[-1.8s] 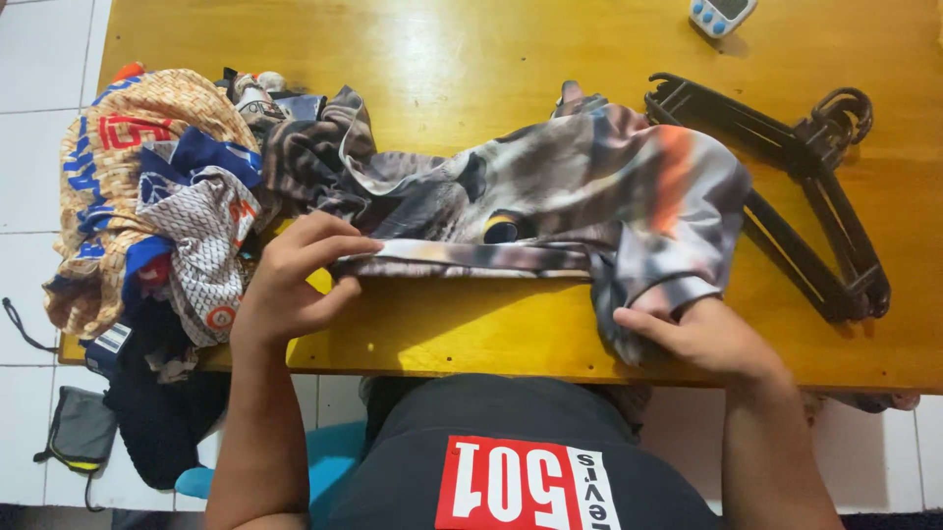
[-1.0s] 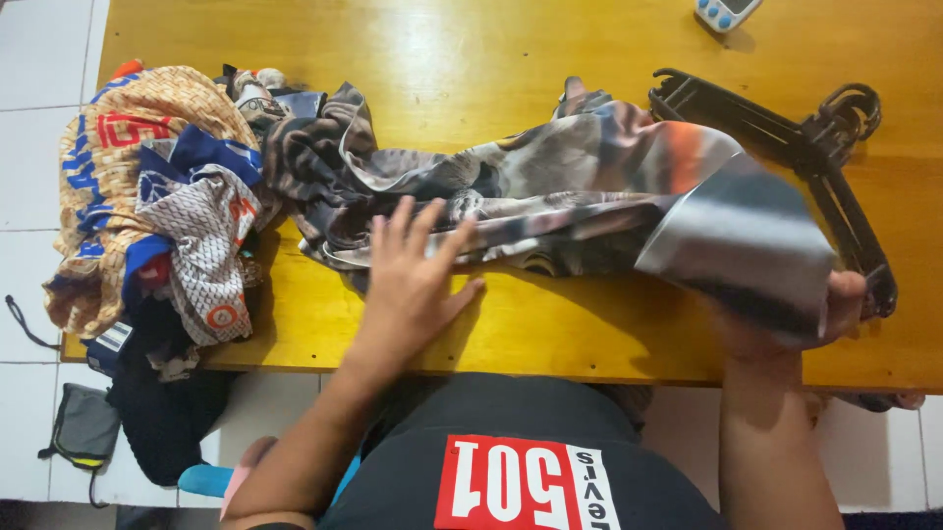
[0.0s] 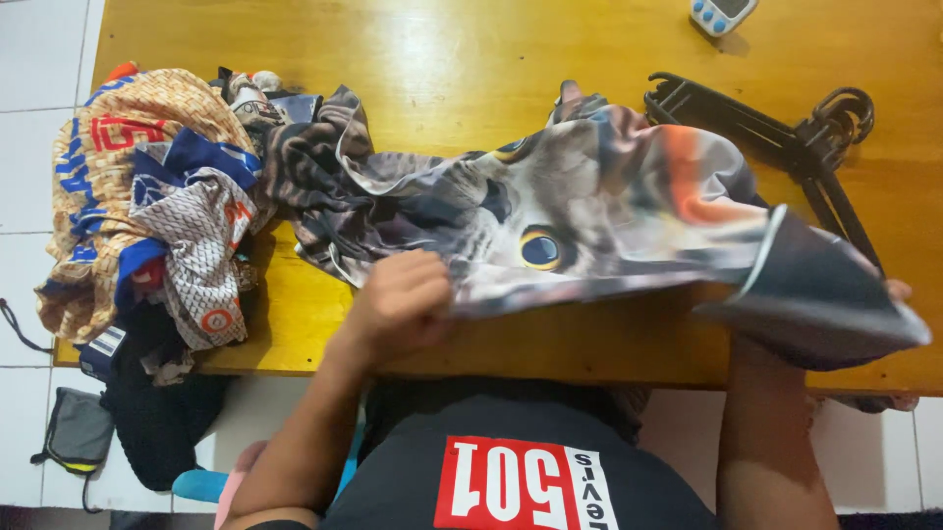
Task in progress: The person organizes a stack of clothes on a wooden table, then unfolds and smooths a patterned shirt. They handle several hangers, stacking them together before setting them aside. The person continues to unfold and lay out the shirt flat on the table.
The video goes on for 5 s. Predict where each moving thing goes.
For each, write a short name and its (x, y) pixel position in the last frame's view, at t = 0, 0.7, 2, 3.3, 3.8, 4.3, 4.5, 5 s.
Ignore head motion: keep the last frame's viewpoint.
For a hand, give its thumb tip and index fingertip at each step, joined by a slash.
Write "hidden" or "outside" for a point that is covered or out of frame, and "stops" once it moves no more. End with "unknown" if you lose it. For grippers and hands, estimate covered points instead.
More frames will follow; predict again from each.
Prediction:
cat-print shirt: (523, 221) (517, 206) (508, 255) (510, 260) (510, 264) (508, 250) (506, 245) (502, 230)
left hand: (463, 295)/(436, 307) (247, 183)/(228, 202) (406, 315)/(406, 296) (476, 177)/(487, 135) (479, 212)/(485, 157) (436, 169)/(442, 141) (424, 151)/(429, 124) (385, 93)/(380, 80)
right hand: (920, 295)/(897, 282) (876, 161)/(842, 142) (684, 302)/(694, 249) (579, 164)/(575, 153) (582, 192)/(603, 193) (601, 163)/(630, 154) (602, 164)/(621, 195) (729, 97)/(705, 106)

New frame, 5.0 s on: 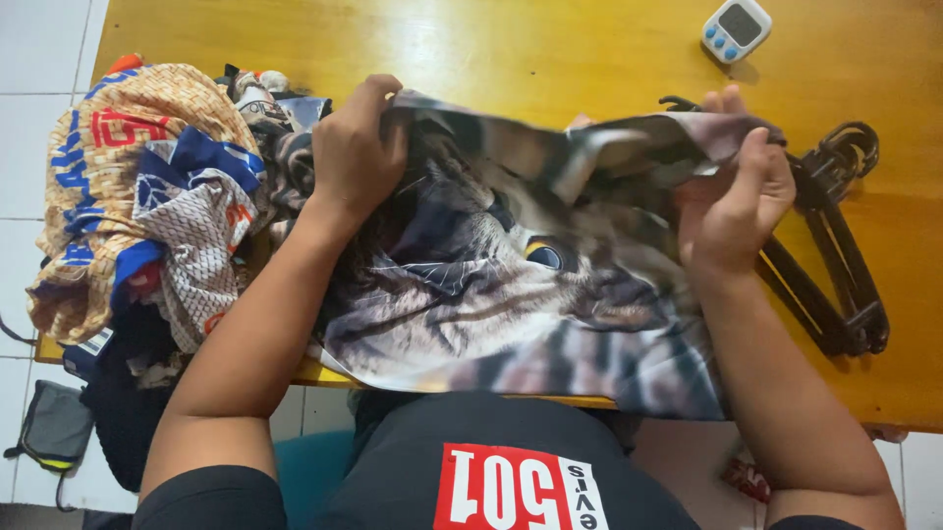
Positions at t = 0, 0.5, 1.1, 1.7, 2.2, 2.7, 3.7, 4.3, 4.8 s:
cat-print shirt: (516, 253) (513, 262) (513, 265) (513, 265) (514, 249) (515, 243) (515, 244) (529, 231) (528, 235)
left hand: (402, 107)/(398, 94) (402, 112)/(388, 107) (322, 85)/(325, 75) (301, 66)/(291, 52) (338, 94)/(309, 48) (340, 99)/(359, 73) (348, 80)/(300, 20) (326, 94)/(284, 30) (295, 77)/(302, 37)
right hand: (755, 136)/(729, 143) (608, 194)/(609, 194) (583, 238)/(605, 229) (588, 234)/(618, 252) (705, 145)/(676, 136) (735, 138)/(703, 121) (737, 126)/(690, 130) (905, 163)/(894, 112) (899, 153)/(860, 118)

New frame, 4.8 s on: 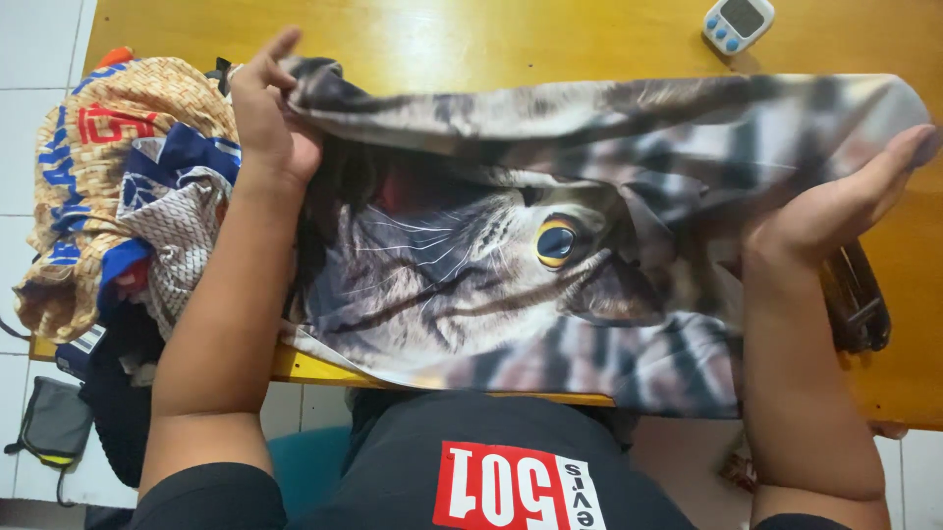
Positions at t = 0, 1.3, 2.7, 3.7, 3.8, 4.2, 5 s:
cat-print shirt: (530, 233) (523, 260) (524, 260) (521, 261) (520, 262) (519, 261) (526, 233)
stack of black hangers: (852, 287) (852, 287) (877, 186) (887, 131) (889, 122) stops
left hand: (291, 70)/(298, 28) (415, 145)/(397, 163) (414, 142)/(393, 161) (408, 140)/(395, 158) (408, 139)/(396, 156) (404, 125)/(406, 136) (279, 51)/(252, 9)
right hand: (917, 149)/(875, 112) (670, 187)/(657, 219) (772, 132)/(828, 95) (795, 73)/(887, 4) (821, 48)/outside (608, 283)/(635, 283) (819, 136)/(776, 102)

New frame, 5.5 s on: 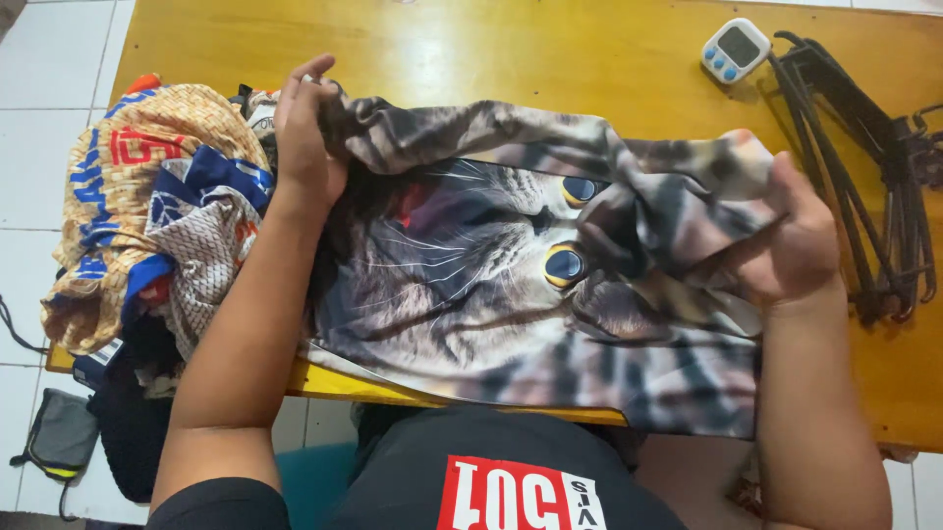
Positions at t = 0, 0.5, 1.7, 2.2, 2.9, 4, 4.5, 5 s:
cat-print shirt: (538, 258) (537, 249) (531, 228) (534, 228) (531, 265) (527, 231) (526, 225) (526, 259)
left hand: (334, 93)/(332, 56) (301, 103)/(279, 11) (253, 63)/(254, 36) (256, 84)/(237, 7) (307, 218)/(328, 147) (200, 76)/(207, 58) (197, 94)/(167, 37) (286, 142)/(299, 129)
right hand: (787, 159)/(734, 135) (878, 155)/(823, 116) (856, 159)/(807, 123) (858, 168)/(835, 137) (826, 163)/(802, 153) (858, 140)/(835, 137) (847, 137)/(825, 119) (801, 119)/(733, 121)

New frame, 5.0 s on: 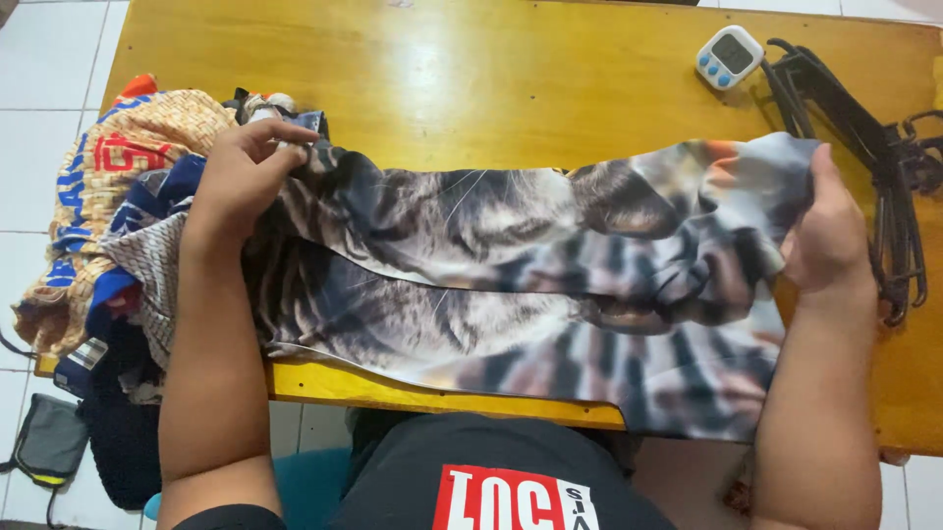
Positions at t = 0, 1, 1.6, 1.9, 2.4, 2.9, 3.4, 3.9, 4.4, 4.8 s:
cat-print shirt: (533, 280) (537, 252) (532, 253) (527, 251) (527, 252) (527, 254) (527, 258) (529, 256) stops
left hand: (300, 156)/(313, 143) (229, 96)/(229, 82) (265, 120)/(252, 77) (296, 142)/(283, 96) (303, 144)/(297, 114) (280, 136)/(273, 102) (288, 137)/(297, 122) (262, 114)/(267, 85) (286, 140)/(276, 74) (275, 125)/(263, 66)
right hand: (829, 144)/(755, 144) (912, 156)/(866, 135) (773, 171)/(774, 151) (750, 173)/(758, 142) (754, 173)/(755, 143) (799, 160)/(786, 154) (814, 148)/(787, 155) (828, 147)/(796, 151) (797, 159)/(783, 150) (825, 150)/(812, 130)

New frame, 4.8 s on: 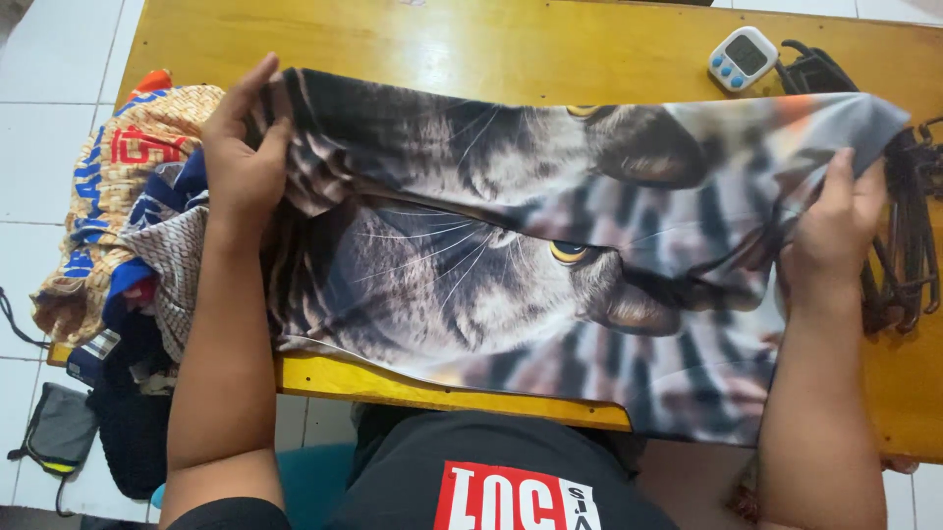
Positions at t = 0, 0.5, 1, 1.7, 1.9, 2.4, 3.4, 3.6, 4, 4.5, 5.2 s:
left hand: (288, 120)/(278, 63) (309, 149)/(323, 102) (313, 152)/(325, 101) (319, 156)/(327, 107) (321, 156)/(329, 108) (341, 168)/(334, 110) (314, 154)/(297, 73) (316, 153)/(303, 85) (314, 143)/(316, 114) (291, 143)/(285, 80) (296, 137)/(280, 76)
right hand: (842, 154)/(830, 134) (814, 159)/(795, 145) (806, 161)/(791, 146) (806, 156)/(796, 133) (807, 156)/(792, 138) (805, 156)/(788, 137) (851, 154)/(854, 122) (811, 155)/(867, 100) (798, 165)/(795, 126) (857, 163)/(855, 127) (806, 172)/(827, 113)

